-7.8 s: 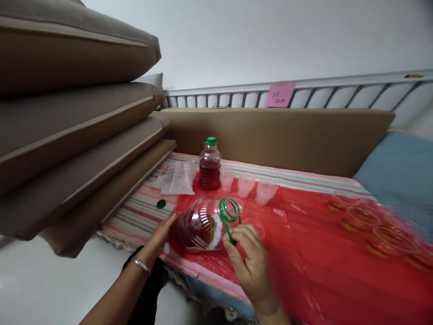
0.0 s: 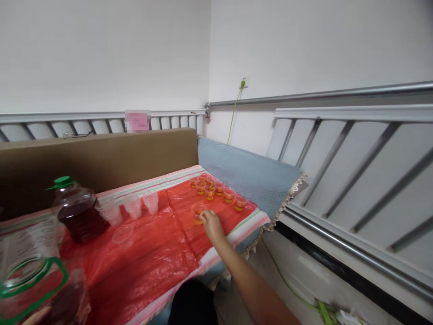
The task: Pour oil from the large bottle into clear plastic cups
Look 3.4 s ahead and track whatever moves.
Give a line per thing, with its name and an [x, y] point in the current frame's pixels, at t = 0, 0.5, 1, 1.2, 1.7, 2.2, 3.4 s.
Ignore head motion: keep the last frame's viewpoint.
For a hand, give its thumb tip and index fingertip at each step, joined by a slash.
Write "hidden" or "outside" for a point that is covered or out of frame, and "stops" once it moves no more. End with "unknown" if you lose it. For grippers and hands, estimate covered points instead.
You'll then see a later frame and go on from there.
large open oil bottle with green handle: hidden hidden hidden [29, 322] [34, 317] [39, 317] [70, 291]
clear plastic cup: [199, 213] [220, 198] [201, 202] stops
clear plastic cup: [124, 237] [124, 237] [124, 237] [124, 237] [136, 245] hidden [132, 239]
right hand: [203, 217]/[199, 217] [221, 201]/[219, 202] [204, 206]/[203, 200] [156, 230]/[150, 226] [137, 250]/[138, 252] [79, 282]/[71, 275] [105, 269]/[103, 283]

